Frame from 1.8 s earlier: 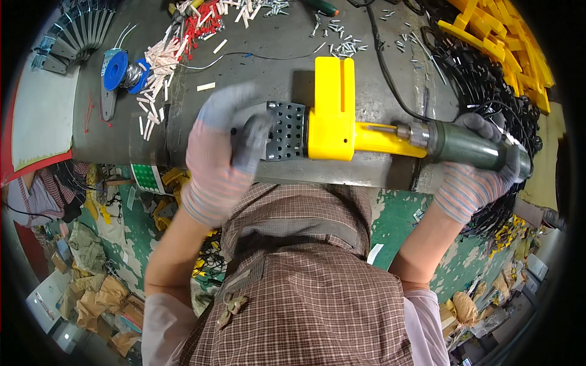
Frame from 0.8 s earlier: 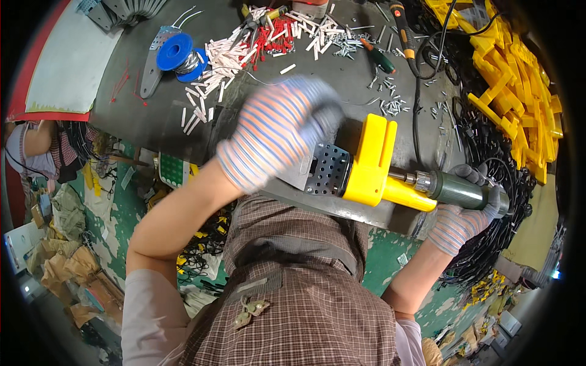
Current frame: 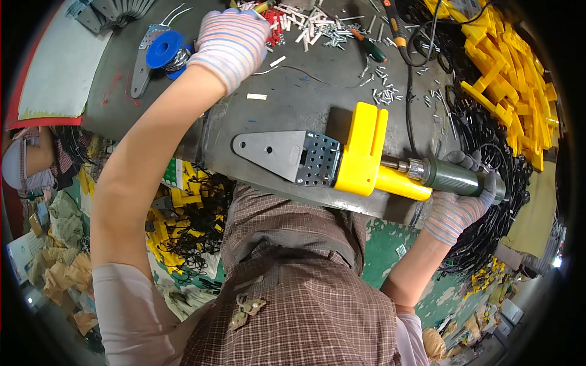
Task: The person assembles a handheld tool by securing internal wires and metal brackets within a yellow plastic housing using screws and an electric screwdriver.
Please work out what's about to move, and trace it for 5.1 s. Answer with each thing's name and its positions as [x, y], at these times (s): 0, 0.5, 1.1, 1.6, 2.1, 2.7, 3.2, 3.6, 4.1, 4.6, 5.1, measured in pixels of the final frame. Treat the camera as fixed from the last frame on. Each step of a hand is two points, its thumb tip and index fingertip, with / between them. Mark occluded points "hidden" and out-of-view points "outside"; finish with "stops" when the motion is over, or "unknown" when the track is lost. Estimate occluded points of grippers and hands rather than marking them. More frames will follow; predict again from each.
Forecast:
yellow plastic housing with metal plate: [350, 168] [345, 171] [344, 170] [344, 170] [340, 161] [336, 160] [337, 155] [357, 157] [344, 157] stops
green electric screwdriver: [452, 178] [450, 178] [451, 181] [451, 180] [463, 151] [448, 153] stops
black power cord: hidden hidden hidden hidden hidden hidden hidden hidden [494, 215] [543, 242] [483, 221]
left hand: [258, 43]/[252, 34] [317, 160]/[316, 147] [319, 162]/[322, 148] [320, 158]/[327, 142] [305, 190]/[313, 143] [308, 144]/[309, 125] [330, 203]/[342, 196] [335, 216]/[354, 198] outside outside [304, 193]/[353, 177]
right hand: [493, 172]/[479, 156] [494, 174]/[478, 156] [495, 182]/[482, 166] [495, 181]/[483, 164] [463, 148]/[467, 130] [398, 164]/[401, 160] [361, 162]/[365, 150] [411, 159]/[422, 153] [501, 198]/[505, 198] unknown

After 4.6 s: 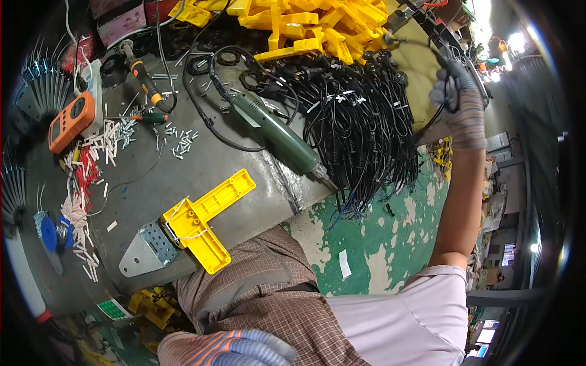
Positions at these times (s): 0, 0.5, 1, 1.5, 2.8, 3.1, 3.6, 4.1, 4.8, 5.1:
black power cord: [449, 90] [280, 188] [219, 238] [206, 252] [211, 231] [230, 226] [233, 226] [245, 227] [217, 215] [212, 222]
white insulating sleeve: hidden hidden hidden hidden hidden hidden hidden hidden [177, 235] [190, 233]
left hand: outside [129, 289]/[156, 253] [252, 262]/[248, 253] [186, 244]/[181, 235] [190, 250]/[179, 244] [128, 237]/[122, 230] [112, 190]/[106, 185] [113, 164]/[110, 153] [173, 243]/[170, 239] [190, 245]/[182, 235]
right hand: [447, 59]/[439, 63] [293, 116]/[268, 106] [214, 240]/[205, 228] [206, 240]/[204, 244] [206, 246]/[203, 237] [224, 243]/[224, 238] [225, 237]/[227, 235] [233, 235]/[234, 234] [204, 234]/[203, 229] [198, 236]/[196, 228]

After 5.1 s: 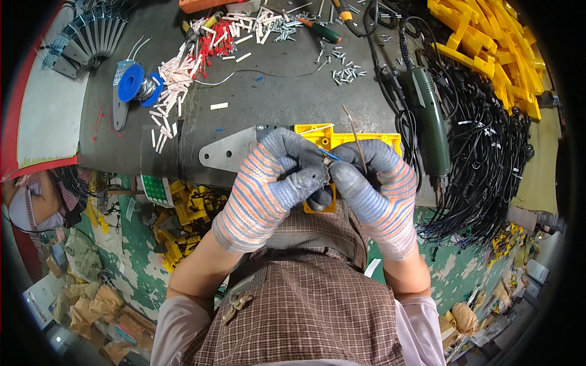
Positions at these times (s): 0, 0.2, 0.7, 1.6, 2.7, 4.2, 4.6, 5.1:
black power cord: [359, 167] [362, 168] [371, 178] [340, 185] [360, 191] [334, 186] [344, 198] [345, 189]
white insulating sleeve: [326, 162] [328, 168] [313, 161] [311, 172] hidden hidden [320, 204] [338, 184]
white insulating sleeve: hidden hidden hidden hidden hidden [291, 172] [314, 185] [346, 161]
left hand: [319, 174]/[313, 158] [321, 180]/[320, 165] [304, 175]/[296, 164] [307, 190]/[304, 180] [157, 134]/[150, 128] [281, 189]/[280, 180] [304, 196]/[306, 186] [314, 183]/[317, 162]
right hand: [336, 171]/[336, 160] [335, 172]/[335, 165] [347, 182]/[352, 175] [343, 180]/[339, 164] [360, 184]/[362, 180] [329, 188]/[329, 182] [334, 200]/[327, 166] [351, 181]/[351, 160]

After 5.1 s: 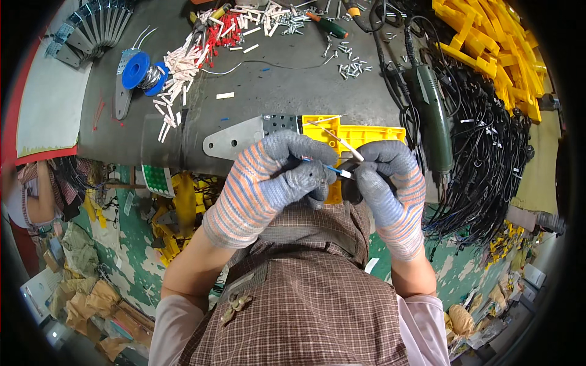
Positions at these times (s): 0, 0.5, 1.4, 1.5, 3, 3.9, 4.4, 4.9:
black power cord: [353, 178] [346, 187] [335, 205] [332, 205] [385, 140] [385, 135] [389, 169] [405, 137]
white insulating sleeve: [353, 152] [341, 155] hidden hidden hidden hidden hidden hidden
indicator light with red wires: hidden hidden hidden hidden [267, 72] [363, 118] [356, 146] [351, 168]
left hand: [323, 171]/[325, 151] [332, 173]/[324, 162] [322, 185]/[324, 158] [311, 184]/[316, 161] [255, 102]/[246, 87] [346, 146]/[337, 130] [337, 141]/[330, 140] [339, 165]/[329, 155]
right hand: [358, 172]/[358, 151] [347, 172]/[341, 167] [329, 211]/[331, 204] [330, 212]/[331, 205] [375, 144]/[371, 145] [359, 135]/[351, 135] [364, 164]/[365, 151] [379, 138]/[372, 138]

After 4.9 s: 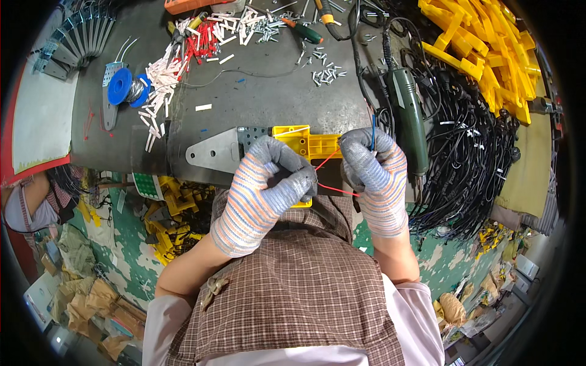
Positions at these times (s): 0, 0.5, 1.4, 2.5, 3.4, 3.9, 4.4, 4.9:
yellow plastic housing with metal plate: [289, 141] [300, 153] [289, 164] stops
black power cord: [374, 146] [371, 142] [333, 128] [338, 135] [328, 136] [316, 129] [307, 134] [313, 134]
indicator light with red wires: [320, 176] [320, 169] [303, 165] [300, 165] [284, 173] stops
left hand: [306, 176]/[297, 166] [294, 134]/[293, 123] [288, 136]/[288, 122] [295, 141]/[293, 129] [284, 138]/[283, 130] [279, 141]/[277, 135] [280, 143]/[281, 132] [278, 146]/[281, 129]
right hand: [346, 148]/[341, 147] [351, 140]/[347, 142] [301, 131]/[301, 125] [313, 141]/[312, 120] [332, 137]/[324, 130] [312, 134]/[312, 133] [296, 139]/[297, 136] [295, 150]/[293, 143]

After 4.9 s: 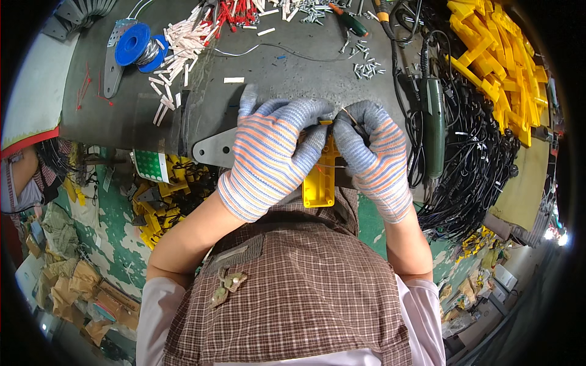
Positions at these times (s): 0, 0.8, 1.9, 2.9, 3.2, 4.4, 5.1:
yellow plastic housing with metal plate: [324, 159] [324, 159] [324, 159] [324, 159] [324, 159] [326, 131] [325, 126]
black power cord: [357, 126] [360, 154] [379, 164] [368, 155] [376, 154] [366, 167] [358, 161]
indicator light with red wires: [330, 166] [334, 168] [335, 160] [323, 114] stops
left hand: [317, 134]/[323, 116] [321, 140]/[324, 128] [326, 124]/[325, 116] [323, 154]/[322, 131] [325, 145]/[321, 131] [327, 159]/[322, 144] [329, 162]/[321, 143]
right hand: [335, 141]/[334, 133] [345, 159]/[339, 142] [365, 123]/[359, 112] [343, 152]/[350, 141] [350, 149]/[354, 138] [349, 172]/[350, 160] [348, 162]/[343, 142]

